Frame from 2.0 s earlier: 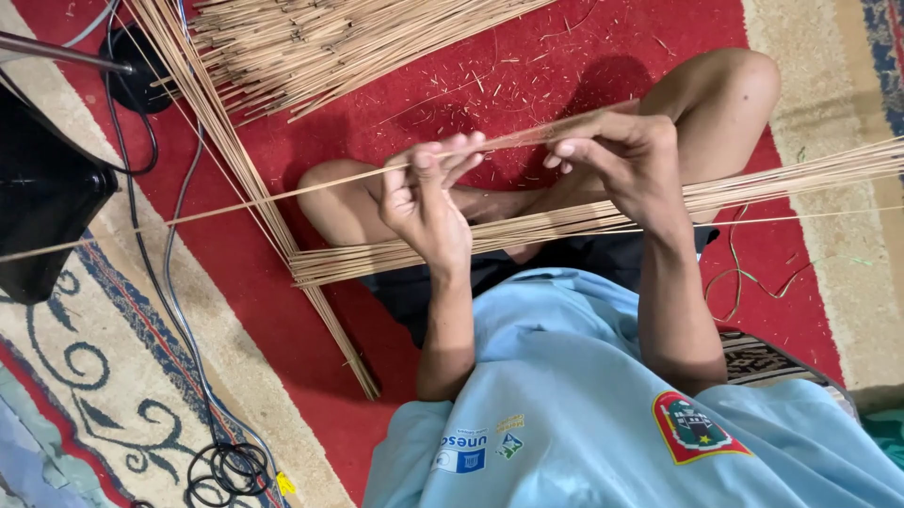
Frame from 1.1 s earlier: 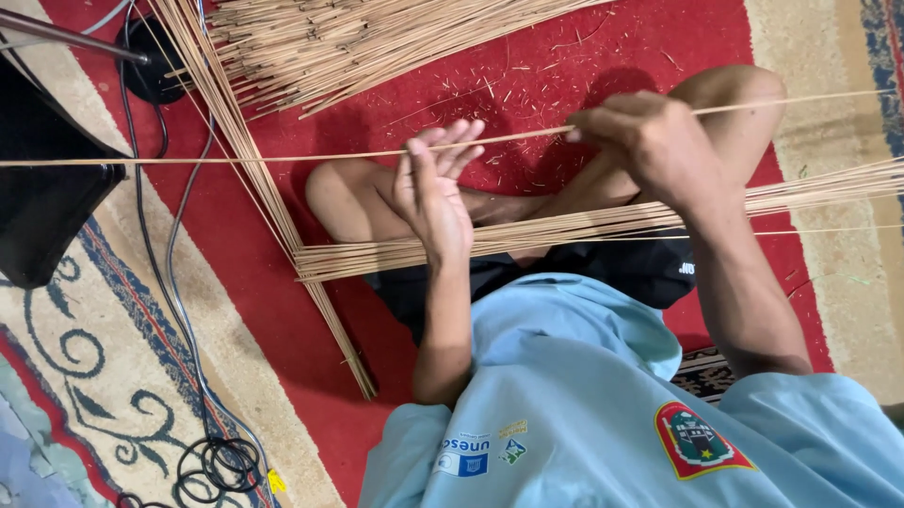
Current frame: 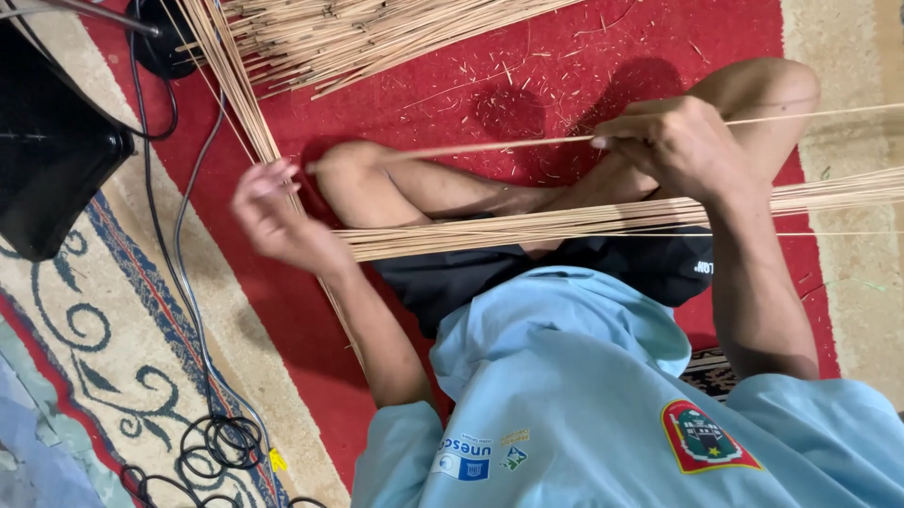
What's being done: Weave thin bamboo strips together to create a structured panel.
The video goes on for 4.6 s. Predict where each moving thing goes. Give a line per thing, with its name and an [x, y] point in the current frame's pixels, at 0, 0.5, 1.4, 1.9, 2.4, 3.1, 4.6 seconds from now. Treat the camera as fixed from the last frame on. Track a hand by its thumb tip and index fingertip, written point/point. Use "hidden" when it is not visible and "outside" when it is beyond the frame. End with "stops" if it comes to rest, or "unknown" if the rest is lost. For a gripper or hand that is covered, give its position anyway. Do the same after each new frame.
thin bamboo strip: [650, 131] [638, 142] [719, 170] stops
thin bamboo strip: hidden hidden hidden outside [696, 47] [738, 69] [726, 97]
left hand: [274, 192]/[274, 170] [475, 179]/[486, 175] [443, 62]/[448, 58] [389, 9]/[415, 12] [445, 145]/[479, 143] [525, 166]/[549, 155] [545, 179]/[550, 170]
right hand: [605, 147]/[598, 137] [547, 166]/[548, 162] unknown

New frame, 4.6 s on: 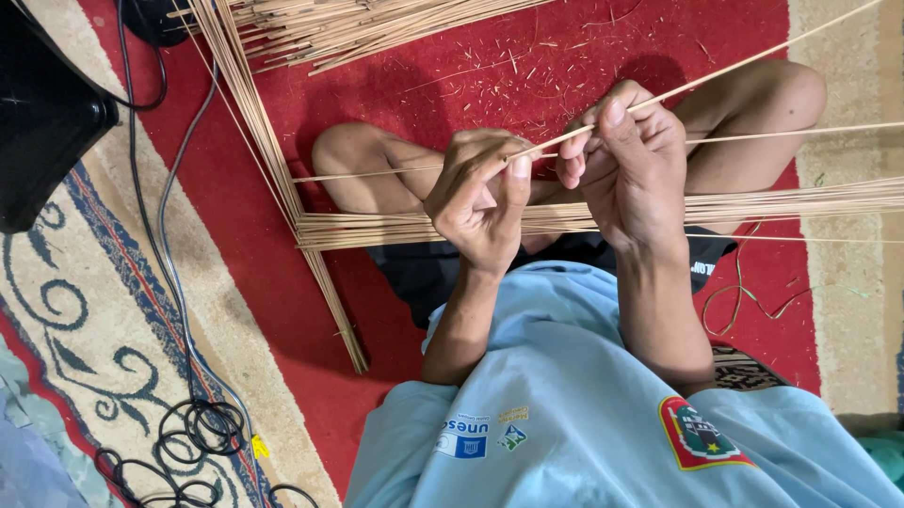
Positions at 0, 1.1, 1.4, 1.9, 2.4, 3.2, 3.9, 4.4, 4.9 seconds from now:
thin bamboo strip: [699, 80] [694, 102] [694, 96] [694, 96] [684, 106] [688, 117] [684, 123] [692, 106] [689, 113]
left hand: [517, 157]/[523, 148] [498, 144]/[507, 141] [500, 151]/[501, 141] [516, 149]/[518, 152] [484, 152]/[494, 139] [482, 150]/[485, 143] [479, 155]/[483, 162] [486, 164]/[488, 168] [492, 145]/[490, 134]
right hand: [608, 106]/[596, 129] [592, 123]/[576, 126] [587, 121]/[570, 124] [587, 121]/[568, 125] [581, 129]/[568, 128] [581, 142]/[569, 141] [568, 146]/[554, 143] [585, 128]/[566, 126] [579, 136]/[568, 131]

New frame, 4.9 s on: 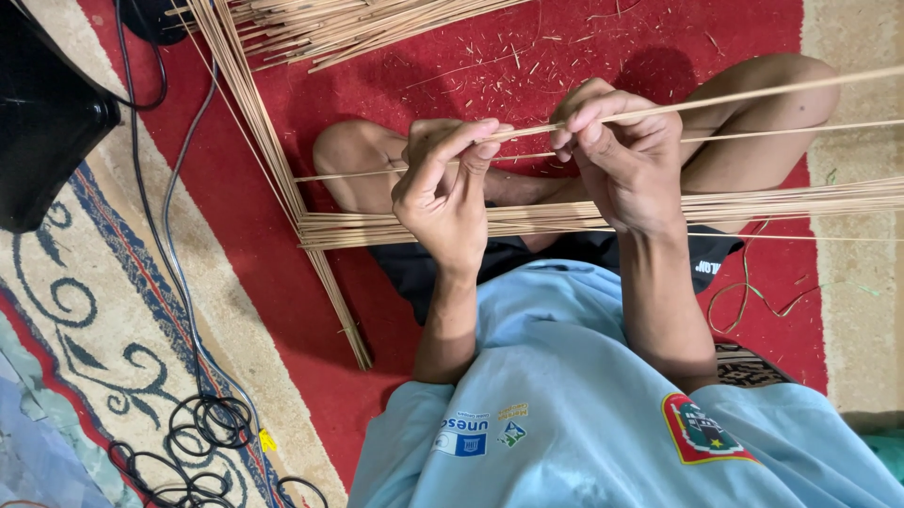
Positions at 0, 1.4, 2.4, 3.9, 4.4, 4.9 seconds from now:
thin bamboo strip: [699, 103] [687, 92] [675, 110] [684, 87] [674, 87] [668, 88]
left hand: [493, 138]/[491, 126] [474, 136]/[487, 140] [468, 136]/[479, 131] [465, 161]/[461, 128] [420, 151]/[448, 148] [445, 160]/[459, 151]
right hand: [584, 128]/[573, 122] [616, 102]/[598, 113] [607, 118]/[587, 111] [622, 90]/[599, 95] [590, 102]/[569, 112] [600, 93]/[577, 109]

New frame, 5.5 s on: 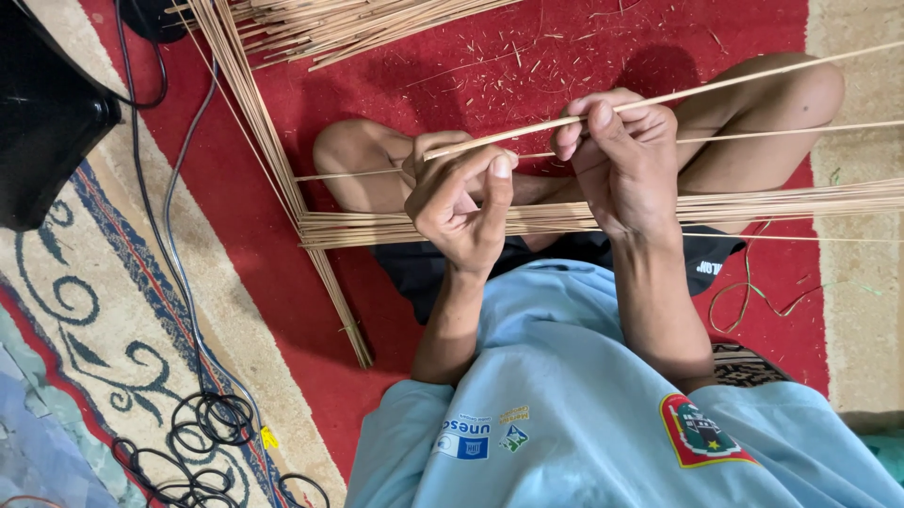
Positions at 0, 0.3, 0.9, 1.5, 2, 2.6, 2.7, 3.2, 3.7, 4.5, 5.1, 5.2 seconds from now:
left hand: [494, 156]/[504, 157] [473, 168]/[450, 112] [484, 144]/[495, 149] [432, 136]/[436, 129] [436, 152]/[437, 147] [444, 155]/[452, 120] [445, 131]/[454, 122] [445, 119]/[462, 129] [443, 130]/[460, 140] [442, 129]/[453, 139] [440, 136]/[452, 132] [439, 139]/[450, 131]
right hand: [596, 107]/[574, 106] [604, 104]/[586, 119] [589, 106]/[575, 97] [593, 102]/[575, 97] [586, 108]/[569, 107] [596, 99]/[578, 98] [593, 100]/[577, 98] [591, 111]/[582, 100] [589, 112]/[578, 101] [601, 107]/[592, 98] [593, 104]/[581, 101] [591, 105]/[578, 105]

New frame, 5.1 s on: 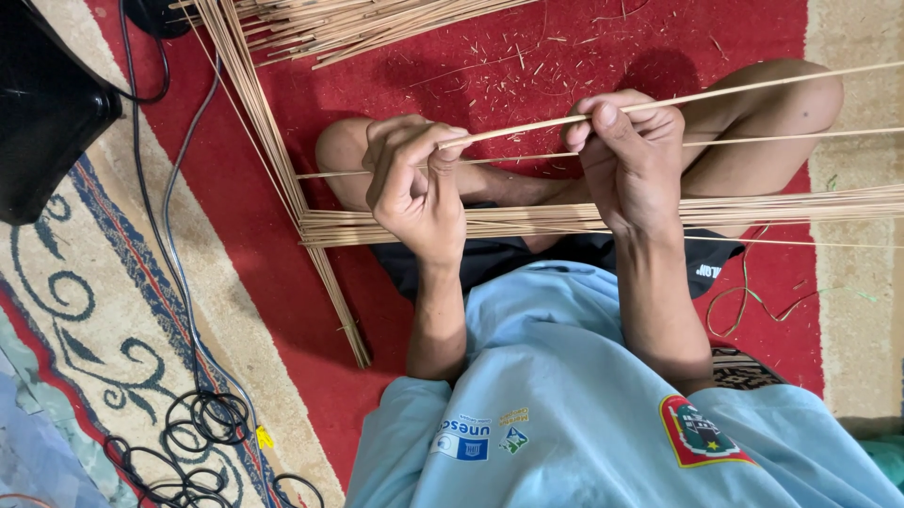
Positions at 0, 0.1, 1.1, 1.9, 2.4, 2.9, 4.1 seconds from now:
thin bamboo strip: [678, 100] [678, 99] [678, 100] [670, 112] [673, 110] [666, 119] [675, 104]
left hand: [448, 139]/[460, 136] [447, 142]/[458, 134] [461, 142]/[465, 138] [458, 134]/[447, 133] [478, 146]/[497, 140] [465, 124]/[462, 131] [446, 136]/[453, 131]
right hand: [598, 110]/[585, 107] [596, 110]/[583, 111] [595, 108]/[582, 103] [583, 112]/[568, 107] [583, 108]/[568, 106] [574, 115]/[564, 110] [593, 107]/[581, 106]

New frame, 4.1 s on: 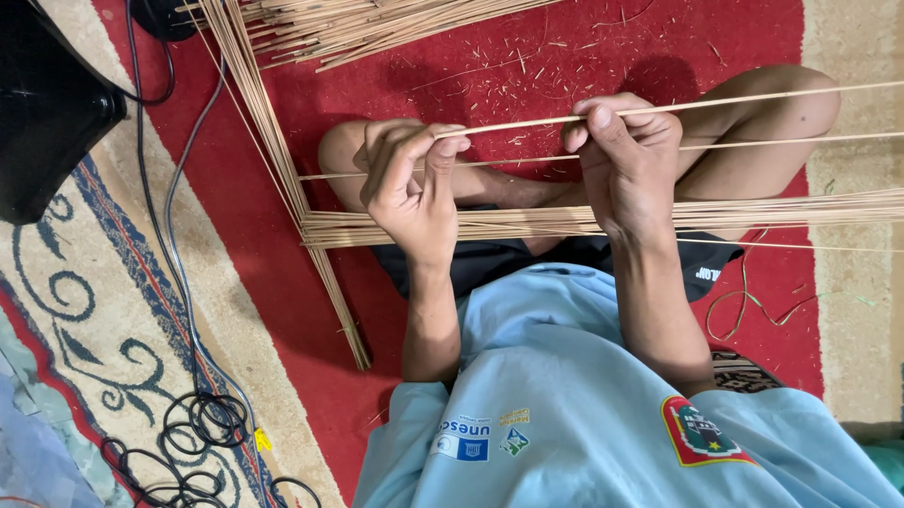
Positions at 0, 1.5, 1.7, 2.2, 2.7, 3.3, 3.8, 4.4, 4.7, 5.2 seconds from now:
thin bamboo strip: [675, 107] [676, 102] [684, 94] [692, 84] [699, 112] [680, 124] [661, 115] [664, 98] [645, 109] [620, 112]
left hand: [450, 137]/[456, 133] [451, 140]/[468, 125] [484, 128]/[488, 121] [481, 159]/[499, 129] [510, 145]/[509, 143] [469, 140]/[492, 142] [502, 136]/[518, 134] [458, 145]/[487, 167] [458, 138]/[497, 137] [489, 136]/[514, 131]
right hand: [594, 111]/[582, 110] [598, 105]/[584, 106] [608, 94]/[594, 109] [623, 91]/[608, 107] [542, 154]/[541, 163] [553, 150]/[550, 132] [589, 125]/[577, 119] [627, 100]/[618, 95] [618, 103]/[599, 106] [594, 120]/[588, 92]

